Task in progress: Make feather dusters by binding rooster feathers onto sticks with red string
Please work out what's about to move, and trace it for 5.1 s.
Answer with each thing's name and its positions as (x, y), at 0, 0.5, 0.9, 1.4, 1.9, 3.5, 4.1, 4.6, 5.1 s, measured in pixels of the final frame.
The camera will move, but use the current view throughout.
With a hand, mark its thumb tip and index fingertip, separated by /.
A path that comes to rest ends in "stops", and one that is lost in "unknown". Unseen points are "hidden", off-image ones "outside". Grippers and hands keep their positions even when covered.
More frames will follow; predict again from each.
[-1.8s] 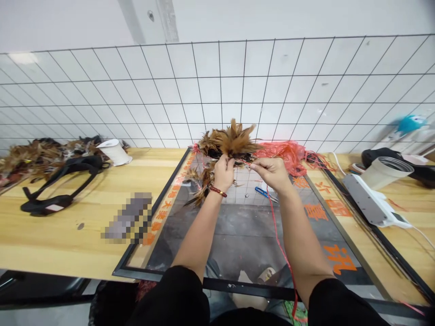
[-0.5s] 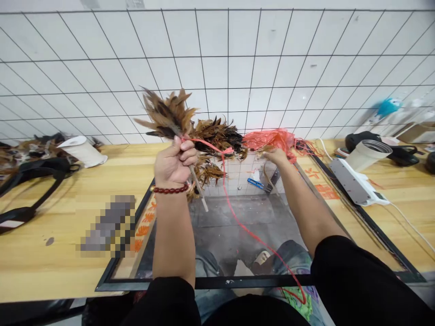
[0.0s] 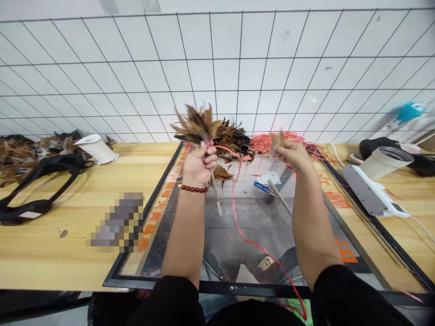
brown feather duster on a stick: (200, 134) (231, 141) (242, 139) (244, 138) (244, 139) (237, 141) (279, 182) (229, 132) (224, 136)
red binding string: (237, 222) (249, 218) (252, 223) (253, 229) (258, 225) (273, 222) (309, 231) (273, 215) (270, 212)
small tuft of brown feathers: (277, 142) (247, 144) (254, 140) hidden hidden hidden hidden hidden hidden
left hand: (206, 138)/(209, 143) (233, 141)/(234, 152) (248, 154)/(242, 155) (252, 155)/(247, 151) (251, 160)/(245, 154) (234, 165)/(235, 158) (252, 189)/(259, 187) (233, 144)/(228, 154) (225, 143)/(223, 153)
right hand: (270, 150)/(273, 154) (234, 152)/(237, 155) (242, 151)/(244, 152) (244, 152)/(247, 151) (252, 149)/(250, 148) (248, 167)/(243, 172) (269, 162)/(264, 167) (264, 151)/(259, 154) (261, 154)/(258, 156)

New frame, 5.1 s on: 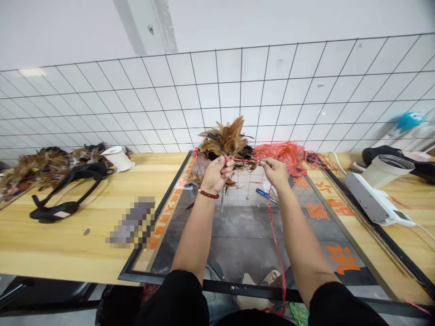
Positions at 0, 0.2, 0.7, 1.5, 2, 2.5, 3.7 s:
brown feather duster on a stick: (226, 147) (225, 146) (204, 144) (233, 153) (247, 156) (240, 152) (245, 150)
red binding string: (271, 217) (271, 220) (284, 197) (242, 166) (297, 262) (247, 177) (296, 264)
small tuft of brown feathers: hidden hidden (273, 160) (246, 161) (259, 146) (252, 150) hidden
left hand: (228, 153)/(226, 161) (225, 152)/(226, 158) (205, 152)/(210, 151) (234, 159)/(237, 162) (252, 160)/(248, 169) (243, 157)/(238, 163) (246, 159)/(242, 166)
right hand: (262, 162)/(259, 165) (259, 165)/(257, 168) (276, 163)/(273, 162) (253, 161)/(244, 164) (255, 160)/(247, 163) (242, 166)/(243, 161) (246, 159)/(246, 155)

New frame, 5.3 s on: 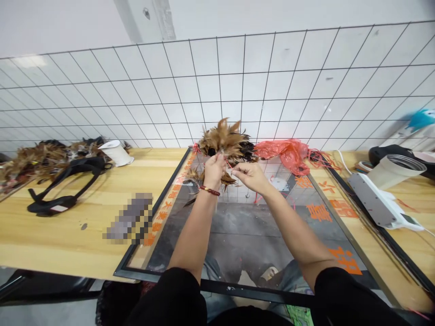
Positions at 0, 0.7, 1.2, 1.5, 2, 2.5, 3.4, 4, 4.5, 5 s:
brown feather duster on a stick: hidden (190, 136) (199, 137) (222, 143) (235, 146) (229, 144) (222, 143) (218, 142) (197, 135) (188, 137)
red binding string: (232, 171) (235, 167) (237, 170) (250, 180) (249, 203) (251, 199) (254, 218) (252, 220) (246, 210) (238, 207)
small tuft of brown feathers: hidden hidden (243, 162) (259, 144) (247, 145) hidden hidden hidden hidden hidden
right hand: (234, 171)/(236, 177) (233, 173)/(234, 174) (241, 168)/(239, 167) (248, 150)/(248, 148) (237, 153)/(241, 155) (237, 163)/(236, 169) (240, 164)/(242, 170) (240, 162)/(240, 168) (235, 165)/(229, 167) (232, 169)/(229, 169)

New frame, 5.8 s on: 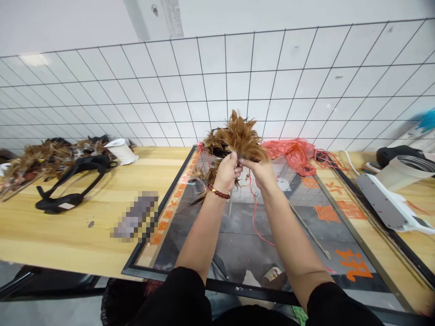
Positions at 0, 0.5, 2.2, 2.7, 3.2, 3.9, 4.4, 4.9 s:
brown feather duster on a stick: (239, 145) (249, 145) (239, 149) (249, 159) (284, 164) (232, 139) (221, 142) (215, 141)
red binding string: (255, 213) (257, 212) (271, 216) (289, 220) (290, 221) (259, 159) (257, 161) (252, 168)
small tuft of brown feathers: hidden hidden hidden hidden hidden hidden (276, 158) (268, 150)
left hand: (240, 148)/(238, 160) (249, 159)/(244, 160) (243, 163)/(237, 165) (244, 174)/(244, 173) (274, 180)/(271, 182) (227, 147)/(236, 155) (220, 150)/(226, 154) (214, 148)/(220, 154)
right hand: (240, 158)/(244, 158) (242, 158)/(247, 153) (261, 168)/(259, 172) (263, 166)/(259, 169) (276, 164)/(277, 171) (266, 158)/(267, 161) (274, 159)/(272, 159) (268, 152)/(269, 154)

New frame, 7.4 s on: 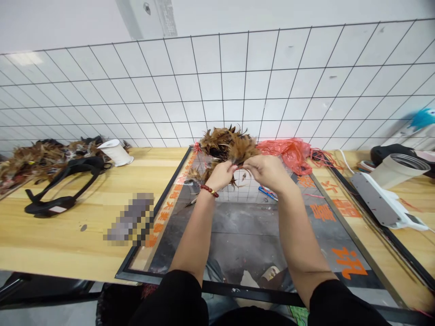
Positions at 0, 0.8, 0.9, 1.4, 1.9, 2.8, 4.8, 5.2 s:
brown feather duster on a stick: (241, 152) (266, 154) (249, 143) (230, 138) (156, 130) (178, 130) (249, 143) (241, 145)
red binding string: (245, 172) (291, 222) (287, 221) (253, 201) (251, 160) (238, 174) (252, 218) (252, 209)
small tuft of brown feathers: hidden hidden hidden hidden hidden (248, 160) (261, 147) hidden
left hand: (238, 167)/(232, 173) (253, 167)/(249, 174) (242, 156)/(241, 163) (230, 147)/(225, 158) (159, 145)/(169, 149) (178, 143)/(186, 146) (238, 161)/(237, 161) (235, 161)/(235, 163)
right hand: (245, 167)/(244, 172) (261, 165)/(265, 170) (259, 166)/(259, 171) (257, 160)/(257, 166) (280, 163)/(281, 166) (251, 164)/(248, 159) (236, 168)/(234, 167) (254, 162)/(254, 168)

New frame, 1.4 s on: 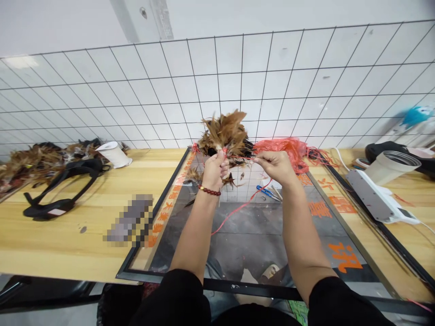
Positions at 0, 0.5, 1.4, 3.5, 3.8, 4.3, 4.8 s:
brown feather duster on a stick: (226, 139) (154, 132) (175, 131) (245, 143) (238, 145) (272, 189) hidden
red binding string: (250, 199) (248, 159) (235, 173) (250, 215) (250, 207) (263, 176) (272, 204)
small tuft of brown feathers: hidden hidden (246, 159) (258, 147) hidden hidden hidden
left hand: (227, 146)/(223, 157) (157, 147)/(167, 150) (176, 144)/(184, 147) (236, 161)/(234, 160) (232, 161)/(232, 163) (258, 192)/(254, 194) unknown
right hand: (254, 159)/(254, 165) (276, 161)/(277, 165) (248, 163)/(246, 158) (233, 168)/(232, 166) (251, 161)/(251, 167) (265, 159)/(261, 162) (256, 163)/(258, 170)

